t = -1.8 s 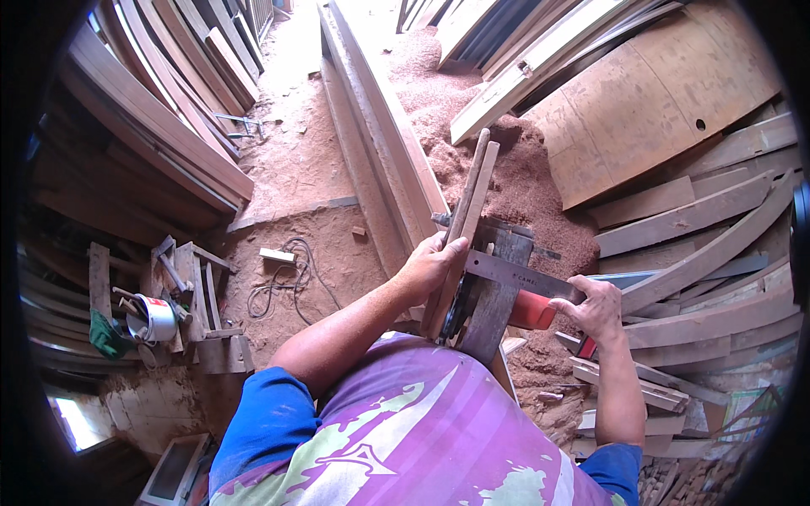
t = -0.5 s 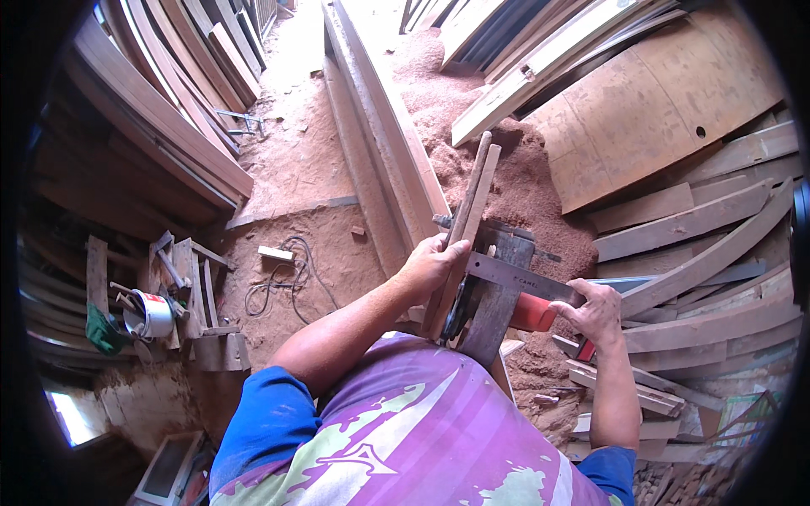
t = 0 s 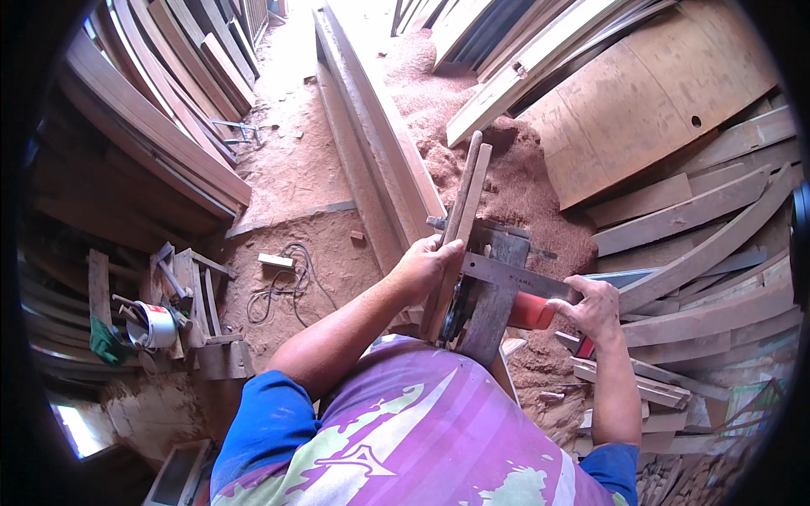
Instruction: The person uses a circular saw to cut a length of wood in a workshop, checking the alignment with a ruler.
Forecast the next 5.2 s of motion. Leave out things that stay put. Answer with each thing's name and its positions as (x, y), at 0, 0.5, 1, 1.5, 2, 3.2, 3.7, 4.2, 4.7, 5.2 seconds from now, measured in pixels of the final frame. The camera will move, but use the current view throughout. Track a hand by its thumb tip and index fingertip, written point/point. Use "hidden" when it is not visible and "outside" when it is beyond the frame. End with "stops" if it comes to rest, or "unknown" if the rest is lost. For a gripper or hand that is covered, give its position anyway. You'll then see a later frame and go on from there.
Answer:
red circular saw with wooden guide fence: (489, 304) (489, 305) (489, 304) (487, 295) (463, 290) (467, 293) (468, 293) (465, 289) (466, 287) (458, 287)
metal square ruler with red handle: (521, 278) (520, 280) (520, 281) (525, 281) (545, 311) (536, 340) stops
left hand: (459, 242)/(463, 252) (457, 243)/(464, 249) (456, 243)/(464, 249) (446, 243)/(453, 247) (417, 239)/(422, 237) (414, 250)/(419, 251) (418, 248)/(421, 245) (419, 245)/(421, 240) (416, 246)/(420, 240) (412, 243)/(413, 237)
right hand: (547, 307)/(569, 292) (547, 307)/(568, 292) (546, 307)/(567, 291) (552, 303)/(572, 285) (537, 333)/(543, 332) (490, 243)/(478, 241) (492, 258)/(486, 240) (486, 238)/(478, 255) (487, 260)/(486, 237) (485, 254)/(476, 242)

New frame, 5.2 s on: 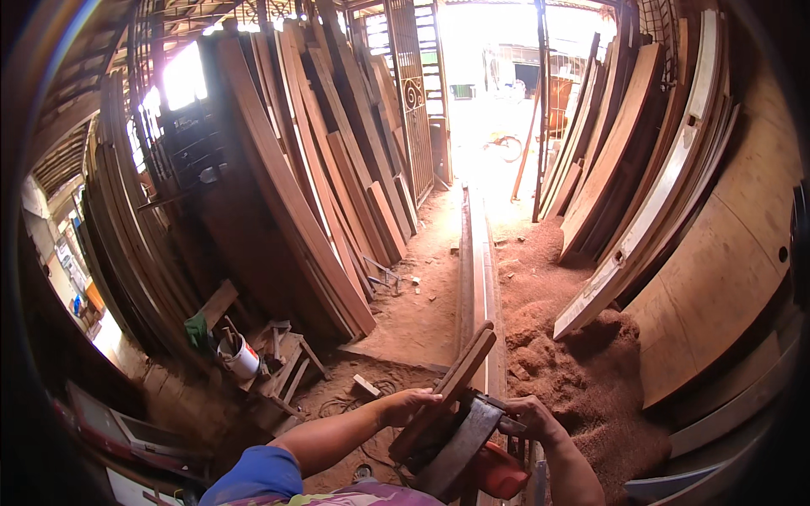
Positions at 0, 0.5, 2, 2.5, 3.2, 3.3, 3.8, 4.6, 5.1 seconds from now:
red circular saw with wooden guide fence: (464, 445) (460, 444) (472, 459) outside hidden hidden outside hidden outside
left hand: (440, 396)/(450, 395) (432, 397)/(445, 396) (443, 416)/(455, 400) outside (311, 461)/(308, 465) (323, 479)/(319, 481) outside outside outside
right hand: (499, 427)/(496, 414) (486, 422)/(491, 412) (515, 471)/(512, 454) unknown

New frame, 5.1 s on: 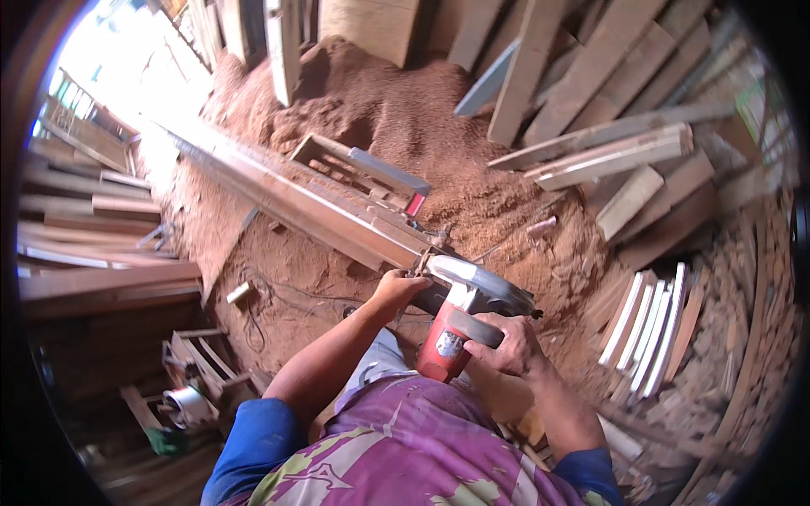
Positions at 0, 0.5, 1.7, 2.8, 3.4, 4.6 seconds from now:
red circular saw with wooden guide fence: (461, 312) (463, 306) (465, 302) (453, 299) (442, 297) (425, 287)
left hand: (427, 277)/(421, 279) (424, 283)/(420, 284) (425, 276)/(421, 280) (411, 274)/(412, 277) (405, 271)/(405, 276) (389, 263)/(389, 271)
right hand: (469, 345)/(476, 320) (476, 332)/(473, 305) (478, 325)/(476, 301) unknown

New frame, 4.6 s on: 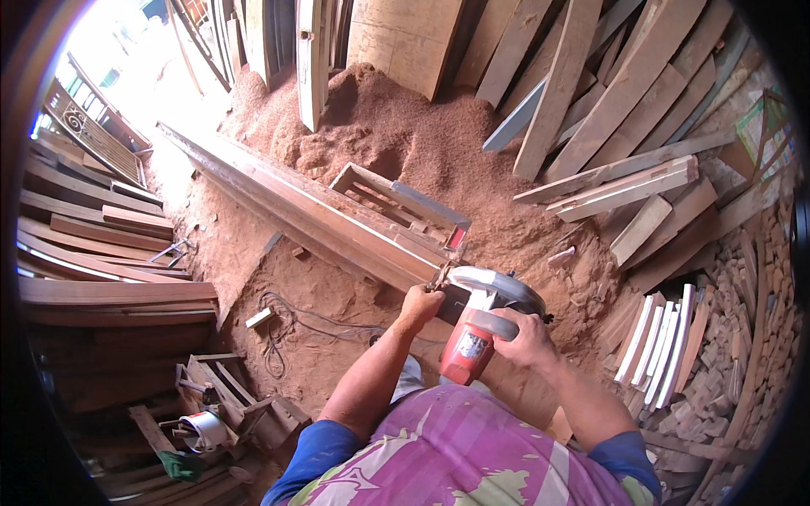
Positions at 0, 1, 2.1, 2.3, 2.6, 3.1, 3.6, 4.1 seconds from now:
red circular saw with wooden guide fence: (478, 316) (456, 308) (415, 295) (410, 291) (405, 286) (392, 282) (401, 284) (405, 273)
left hand: (439, 294)/(437, 302) (419, 286)/(421, 290) (378, 272)/(380, 276) (376, 278)/(377, 276) (364, 284)/(364, 277) (356, 277)/(358, 272) (371, 262)/(378, 262) (373, 258)/(375, 261)
right hand: (494, 336)/(493, 313) (469, 327)/(466, 305) (422, 306)/(416, 288) (419, 305)/(412, 288) (405, 301)/(404, 287) (383, 294)/(380, 289) (404, 299)/(399, 273) (404, 288)/(403, 267)

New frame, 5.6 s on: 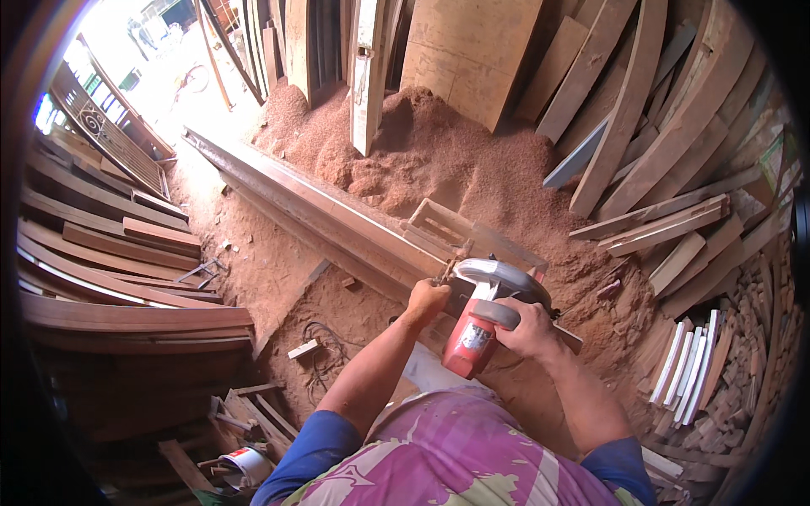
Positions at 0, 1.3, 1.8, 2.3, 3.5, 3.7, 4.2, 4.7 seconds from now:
red circular saw with wooden guide fence: (486, 309) (465, 298) (453, 295) (441, 292) (422, 282) (415, 277) (405, 273) (395, 269)
left hand: (445, 289)/(443, 293) (428, 280)/(427, 286) (415, 276)/(419, 280) (402, 273)/(407, 275) (389, 262)/(390, 265) (383, 262)/(385, 263) (370, 257)/(376, 260) (367, 253)/(372, 253)
right hand: (497, 325)/(495, 303) (471, 312)/(470, 291) (457, 310)/(457, 287) (446, 310)/(441, 284) (423, 294)/(419, 269) (416, 293)/(410, 265) (401, 285)/(396, 258) (393, 279)/(390, 253)

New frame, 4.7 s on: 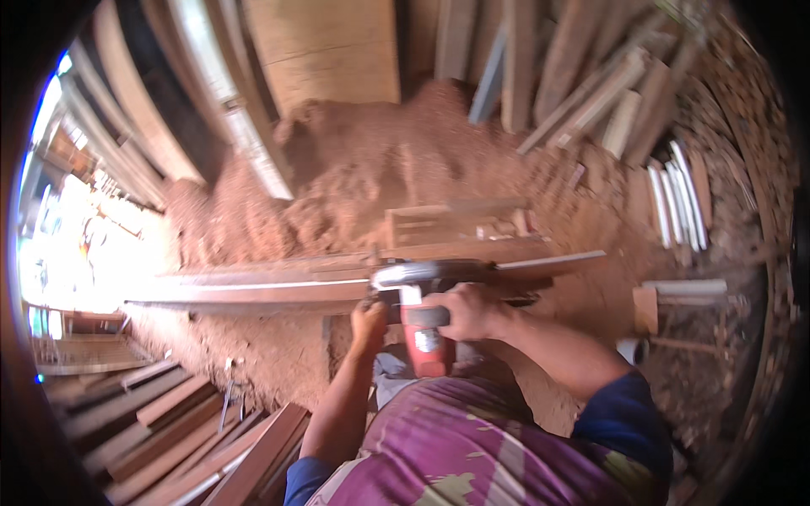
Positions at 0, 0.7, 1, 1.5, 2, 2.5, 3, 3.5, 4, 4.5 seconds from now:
red circular saw with wooden guide fence: (424, 307) (413, 304) (402, 305) (388, 305) (376, 304) (358, 305) (351, 306) (333, 307) (317, 307) (304, 311)
left hand: (381, 304)/(385, 301) (376, 301)/(376, 298) (366, 301)/(367, 300) (355, 301)/(357, 300) (344, 299)/(347, 299) (330, 300)/(335, 300) (324, 303)/(329, 301) (310, 304)/(316, 301) (297, 303)/(303, 300) (288, 306)/(294, 304)
right hand: (442, 327)/(422, 306) (423, 324)/(407, 306) (411, 324)/(397, 306) (393, 322)/(380, 306) (380, 322)/(367, 305) (361, 325)/(349, 305) (350, 327)/(337, 308) (331, 327)/(317, 308) (310, 328)/(298, 308) (288, 332)/(278, 313)

